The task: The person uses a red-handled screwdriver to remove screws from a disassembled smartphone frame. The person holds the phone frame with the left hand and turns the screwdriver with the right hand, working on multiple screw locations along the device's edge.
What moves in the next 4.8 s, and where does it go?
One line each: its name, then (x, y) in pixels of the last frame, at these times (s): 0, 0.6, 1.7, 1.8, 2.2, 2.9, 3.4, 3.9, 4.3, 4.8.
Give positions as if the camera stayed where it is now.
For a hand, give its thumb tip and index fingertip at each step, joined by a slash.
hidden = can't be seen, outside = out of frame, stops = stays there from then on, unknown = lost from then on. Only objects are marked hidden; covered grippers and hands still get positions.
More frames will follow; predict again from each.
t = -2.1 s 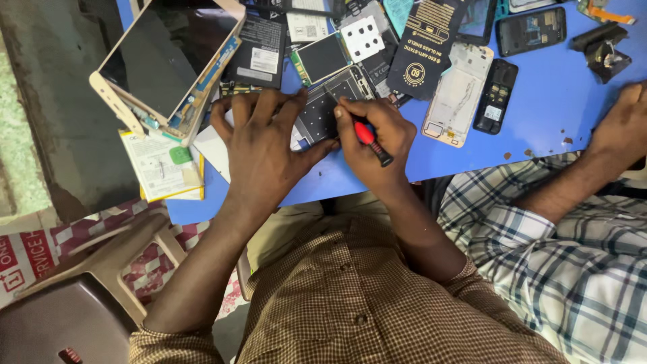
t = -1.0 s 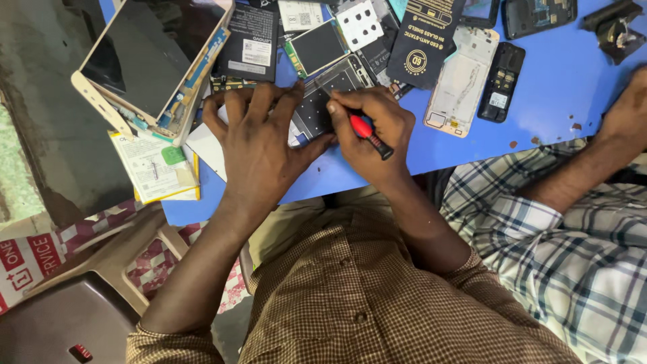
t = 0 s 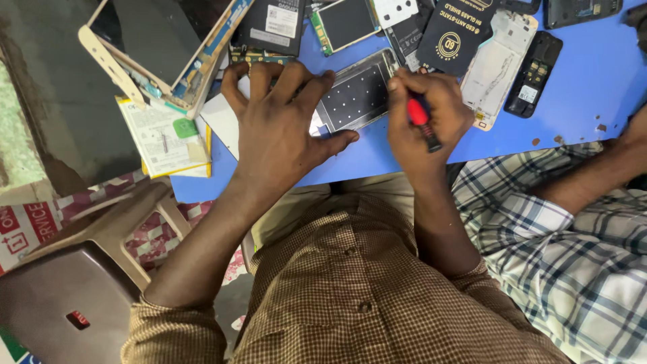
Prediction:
red-handled screwdriver: (417, 110) (412, 108) (423, 105) (412, 103) (424, 101) (448, 106) (444, 108) (436, 97) (449, 102) (455, 103)
disassembled smartphone frame with dotted black plate: (351, 97) (350, 94) (356, 95) (352, 90) (359, 89) (360, 90) (362, 87) (360, 84) (359, 90) (362, 89)
right hand: (393, 79)/(402, 77) (389, 73)/(396, 80) (401, 67)/(409, 65) (390, 76)/(397, 78) (402, 66)/(410, 62) (422, 70)/(429, 69) (416, 75)/(426, 71) (407, 68)/(418, 61) (416, 72)/(424, 68) (421, 75)/(429, 74)

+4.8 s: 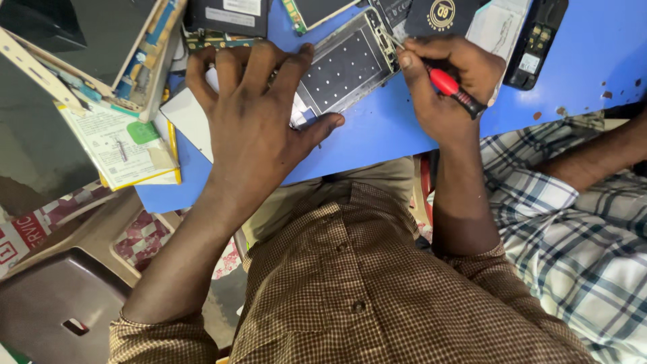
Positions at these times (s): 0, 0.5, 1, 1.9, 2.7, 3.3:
red-handled screwdriver: (443, 81) (432, 78) (439, 76) (441, 77) (434, 75) (432, 110)
right hand: (405, 51)/(413, 49) (394, 44)/(405, 43) (401, 48)/(413, 45) (400, 45)/(413, 43) (396, 41)/(410, 44) (400, 71)/(409, 65)

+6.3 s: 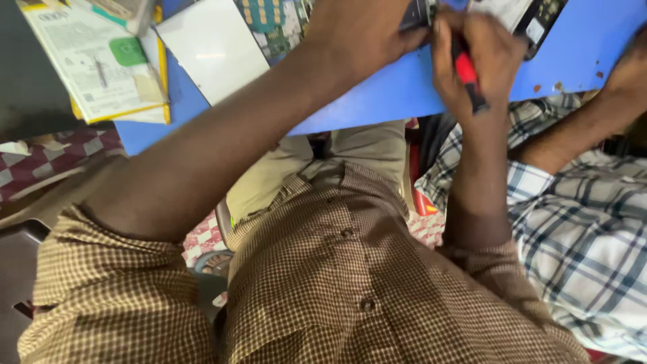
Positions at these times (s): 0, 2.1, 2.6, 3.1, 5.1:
red-handled screwdriver: (464, 67) (516, 23) (520, 22) (523, 22) (513, 51)
right hand: (441, 18)/(446, 25) outside/(454, 10) outside/(459, 5) outside/(458, 8) (473, 12)/(465, 25)

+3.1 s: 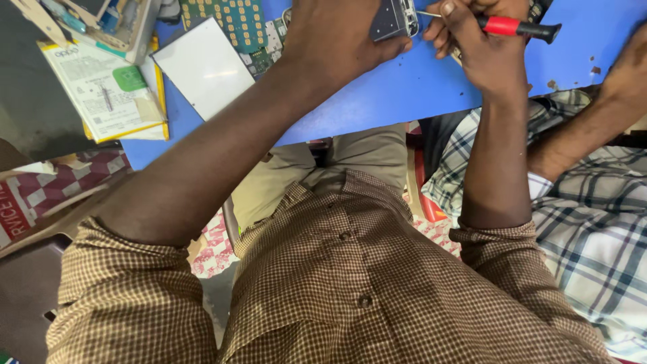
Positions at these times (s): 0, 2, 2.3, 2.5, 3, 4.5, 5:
red-handled screwdriver: (498, 25) (491, 54) (486, 52) (494, 46) (505, 50) (508, 50) (491, 53)
disassembled smartphone frame with dotted black plate: (388, 20) (390, 23) (392, 22) (394, 21) (398, 22) (414, 28) (414, 51)
left hand: (404, 49)/(388, 7) (407, 49)/outside unknown
right hand: (453, 6)/(435, 17) (448, 20)/(443, 33) (448, 19)/(440, 36) (449, 19)/(439, 31) (462, 16)/(450, 31) (473, 15)/(454, 30) (458, 15)/(445, 32)

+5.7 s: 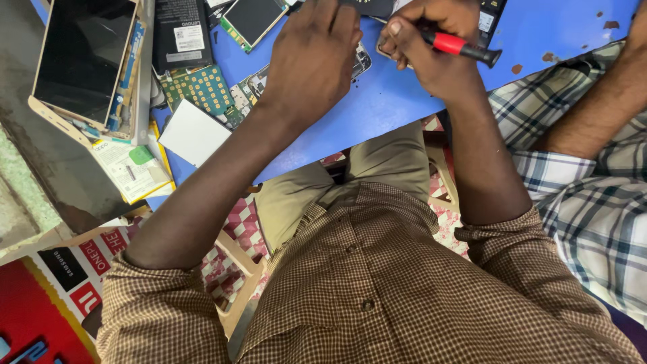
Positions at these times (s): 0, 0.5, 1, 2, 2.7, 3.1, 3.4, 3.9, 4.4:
red-handled screwdriver: (446, 42) (420, 91) (389, 111) (434, 102) (354, 70) (357, 67) (349, 67) (343, 72) (365, 61)
disassembled smartphone frame with dotted black plate: (359, 63) (304, 67) (295, 53) (282, 65) (312, 59) (311, 59) (307, 56) (305, 55) (316, 61)
left hand: (358, 36)/(349, 26) (286, 14)/outside (304, 90)/(278, 39) (298, 72)/(296, 22) (325, 60)/(318, 1) (325, 56)/(318, 2) (321, 52)/(317, 5) stops
right hand: (394, 17)/(390, 31) (381, 57)/(389, 38) (357, 78)/(368, 61) (406, 64)/(412, 38) (319, 39)/(312, 20) (319, 36)/(311, 20) (314, 31)/(309, 18) (312, 32)/(308, 18) (322, 29)/(317, 21)

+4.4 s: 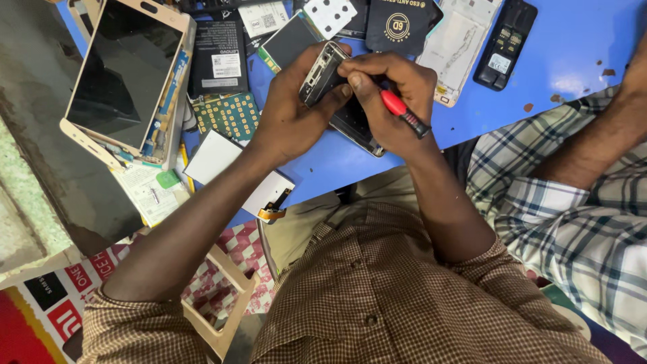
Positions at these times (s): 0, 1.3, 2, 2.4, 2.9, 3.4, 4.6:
red-handled screwdriver: (392, 102) (386, 85) (387, 105) (390, 102) (390, 97) (388, 96) (399, 86)
disassembled smartphone frame with dotted black plate: (346, 99) (349, 95) (349, 93) (349, 93) (352, 95) (351, 96) (359, 89)
left hand: (348, 91)/(345, 53) (349, 88)/(345, 39) (353, 91)/(343, 41) (350, 88)/(344, 42) (351, 89)/(342, 48) (349, 88)/(342, 47) (353, 82)/(345, 43)
right hand: (355, 73)/(351, 66) (382, 92)/(376, 56) (371, 89)/(366, 61) (370, 88)/(364, 58) (368, 80)/(361, 57) (364, 83)/(356, 62) (383, 62)/(381, 37)

